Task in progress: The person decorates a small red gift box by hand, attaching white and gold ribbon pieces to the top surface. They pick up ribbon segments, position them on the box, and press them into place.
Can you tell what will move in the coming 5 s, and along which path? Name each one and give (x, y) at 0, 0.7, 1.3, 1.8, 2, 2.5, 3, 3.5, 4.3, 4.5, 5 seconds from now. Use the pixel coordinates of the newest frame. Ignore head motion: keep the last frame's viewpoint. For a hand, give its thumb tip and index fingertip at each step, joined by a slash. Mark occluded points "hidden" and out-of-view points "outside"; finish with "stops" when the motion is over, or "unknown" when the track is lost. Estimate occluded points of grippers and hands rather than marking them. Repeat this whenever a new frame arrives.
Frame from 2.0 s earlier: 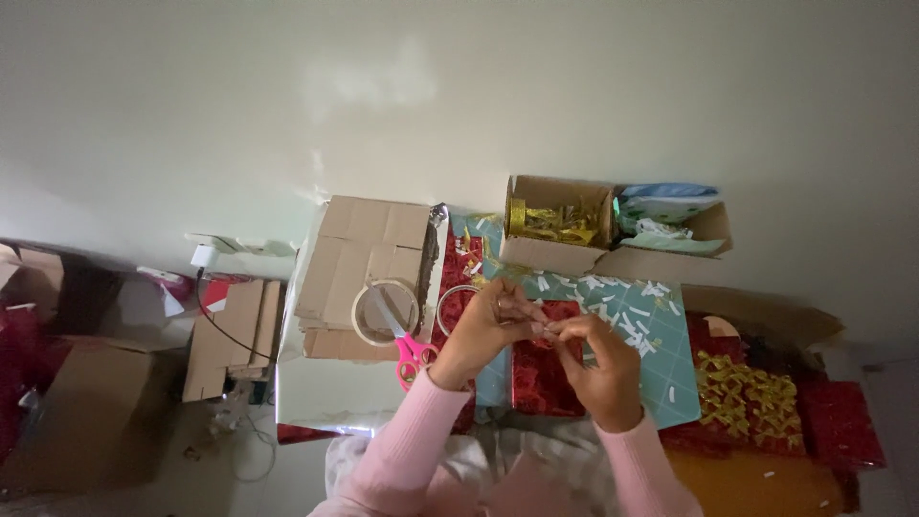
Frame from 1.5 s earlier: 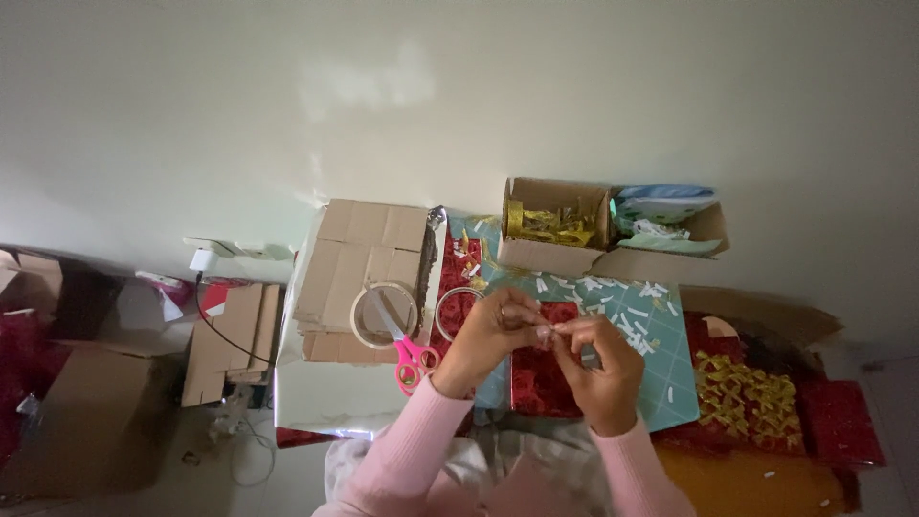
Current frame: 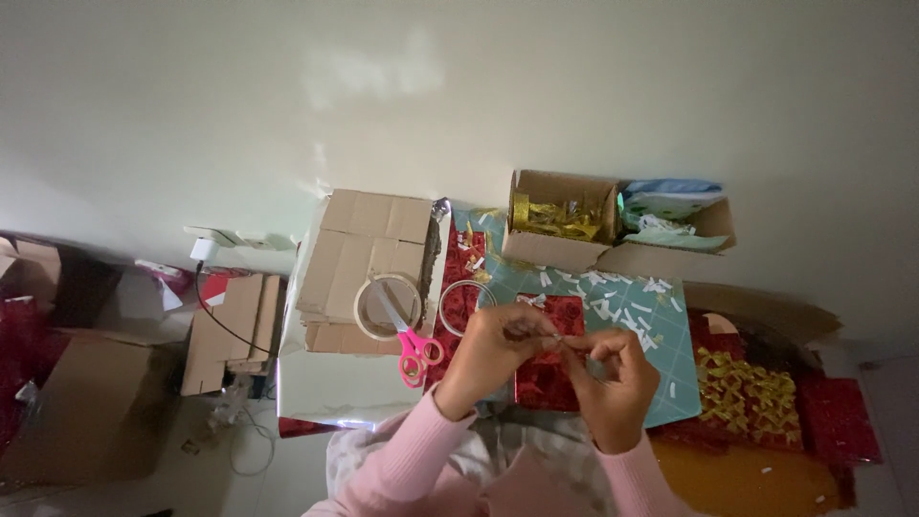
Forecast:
small white ribbon bow: (560, 342) (554, 341) (556, 336) (548, 331) (545, 327) (538, 331) (549, 336) (549, 339) (573, 304) (568, 297) (567, 289)
left hand: (555, 340)/(555, 339) (548, 339)/(549, 345) (544, 330)/(542, 341) (539, 336)/(541, 333) (532, 328)/(537, 327) (530, 327)/(535, 324) (539, 337)/(541, 336) (543, 344)/(542, 336) (547, 309)/(543, 295) (543, 316)/(545, 295) (542, 311)/(557, 294)
right hand: (559, 346)/(590, 360) (555, 347)/(568, 346) (577, 340)/(578, 340) (545, 339)/(557, 323) (539, 338)/(548, 316) (546, 348)/(540, 326) (543, 335)/(552, 333) (539, 346)/(548, 334) (581, 301)/(581, 296) (574, 292)/(573, 289) (566, 294)/(571, 290)

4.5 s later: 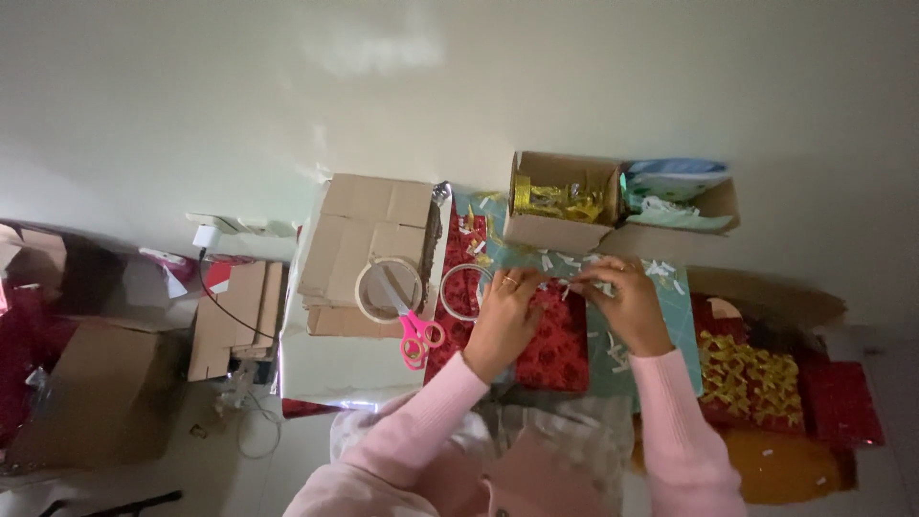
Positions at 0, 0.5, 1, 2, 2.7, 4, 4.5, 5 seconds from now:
gold ribbon piece: hidden hidden hidden hidden hidden (527, 331) (537, 356) (549, 346)
left hand: (541, 307)/(544, 286) (541, 302)/(556, 285) (547, 292)/(551, 277) (478, 244)/(476, 230) (478, 272)/(485, 256) (502, 342)/(507, 335) (500, 383)/(503, 393) (497, 327)/(497, 345)
right hand: (573, 282)/(572, 279) (566, 284)/(571, 281) (572, 271)/(579, 261) (593, 251)/(586, 250) (581, 205)/(579, 210) (549, 338)/(548, 354) (573, 338)/(572, 347) (587, 326)/(579, 356)

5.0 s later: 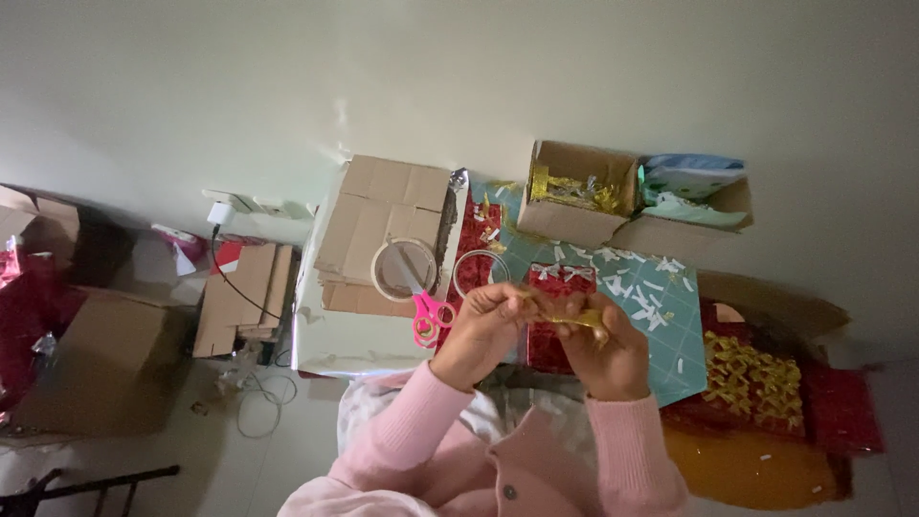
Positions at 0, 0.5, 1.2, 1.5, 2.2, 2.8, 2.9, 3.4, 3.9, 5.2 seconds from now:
gold ribbon piece: (572, 319) (565, 331) (567, 325) (582, 322) (586, 334) (566, 312) (568, 310) (563, 304) (553, 318) (550, 318)
left hand: (524, 296)/(523, 313) (542, 313)/(546, 321) (512, 315)/(518, 344) (558, 317)/(570, 300) (557, 361)/(558, 350) (556, 322)/(552, 314) (564, 322)/(559, 308) (557, 317)/(536, 299) (556, 322)/(536, 300) (549, 323)/(538, 309)
right hand: (607, 304)/(598, 332) (587, 341)/(587, 340) (595, 321)/(597, 318) (607, 339)/(613, 339) (629, 328)/(626, 328) (577, 319)/(585, 320) (580, 314)/(587, 311) (569, 310)/(576, 301) (565, 313)/(567, 303) (555, 315)/(563, 317)

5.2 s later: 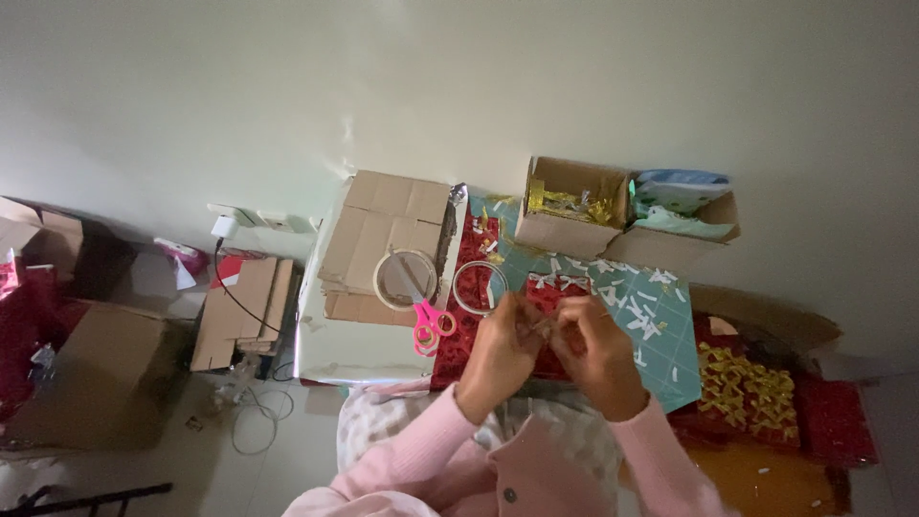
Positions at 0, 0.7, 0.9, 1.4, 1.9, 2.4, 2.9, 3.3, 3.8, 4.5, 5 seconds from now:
gold ribbon piece: (547, 326) (544, 326) (543, 324) (544, 323) (541, 339) (562, 337) (560, 348) (563, 346) (553, 324) (565, 334) (555, 338)
left hand: (546, 332)/(536, 318) (543, 325)/(526, 314) (543, 326)/(520, 313) (537, 325)/(524, 316) (544, 334)/(525, 311) (541, 347)/(513, 319) (530, 341)/(505, 327) (543, 337)/(523, 327) (548, 327)/(542, 319) (557, 343)/(542, 338) (557, 347)/(549, 330)
right hand: (552, 323)/(560, 325) (547, 322)/(557, 333) (549, 322)/(556, 330) (553, 325)/(558, 325) (549, 339)/(553, 343) (554, 356)/(578, 343) (557, 353)/(565, 343) (570, 340)/(571, 334) (567, 345)/(587, 327) (541, 352)/(539, 343) (565, 327)/(558, 326)

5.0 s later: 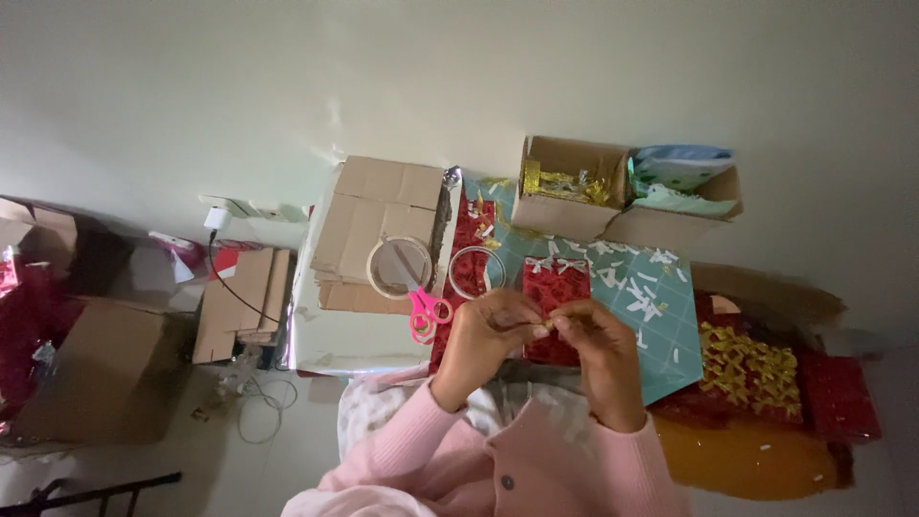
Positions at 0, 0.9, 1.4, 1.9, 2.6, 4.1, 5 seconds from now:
gold ribbon piece: (550, 323) (547, 339) (548, 319) (545, 313) hidden (532, 319) (534, 325)
thin white tape roll: (477, 273) (477, 273) (477, 273) (474, 269) (481, 261) (478, 286) (488, 299)
left hand: (552, 332)/(544, 315) (541, 348)/(539, 332) (515, 313)/(516, 300) (469, 296)/(478, 287) (488, 293)/(499, 279) (462, 322)/(473, 321) (499, 321)/(497, 334)
right hand: (560, 312)/(553, 310) (545, 344)/(540, 328) (555, 321)/(558, 311) (543, 297)/(535, 290) (498, 289)/(499, 261) (505, 307)/(515, 270) (495, 320)/(504, 308)

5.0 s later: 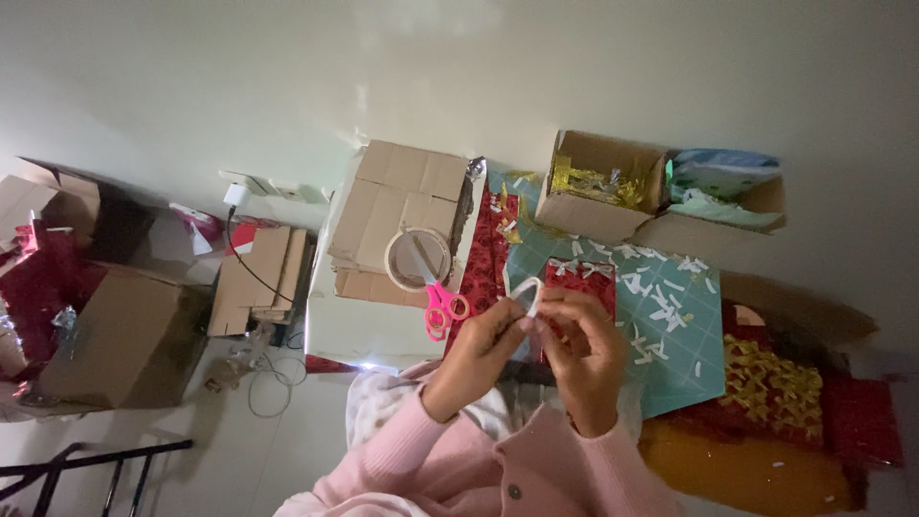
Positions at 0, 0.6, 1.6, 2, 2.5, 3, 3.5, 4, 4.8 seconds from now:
small white ribbon bow: (597, 270) (597, 270) (586, 268) (577, 268) stops
gold ribbon piece: (568, 330) (568, 332) (587, 335) (587, 341) hidden hidden hidden (586, 330) (581, 334)
thin white tape roll: (524, 300) (521, 307) (521, 276) (519, 283) (518, 281) (520, 278) (520, 277) (530, 279) (523, 320)
short strip of white tape: hidden (528, 321) (569, 292) (559, 299) (557, 301) (555, 301) (563, 298) hidden hidden
left hand: (530, 323)/(527, 336) (512, 322)/(521, 329) (563, 311)/(528, 276) (558, 319)/(529, 288) (556, 310)/(527, 290) (551, 308)/(525, 291) (552, 306)/(529, 280) (533, 311)/(544, 297) (523, 318)/(544, 313)
right hand: (528, 322)/(538, 310) (540, 325)/(545, 327) (579, 290)/(607, 272) (564, 299)/(597, 282) (572, 294)/(598, 284) (563, 301)/(593, 283) (579, 291)/(612, 277) (550, 297)/(548, 272) (536, 317)/(543, 316)

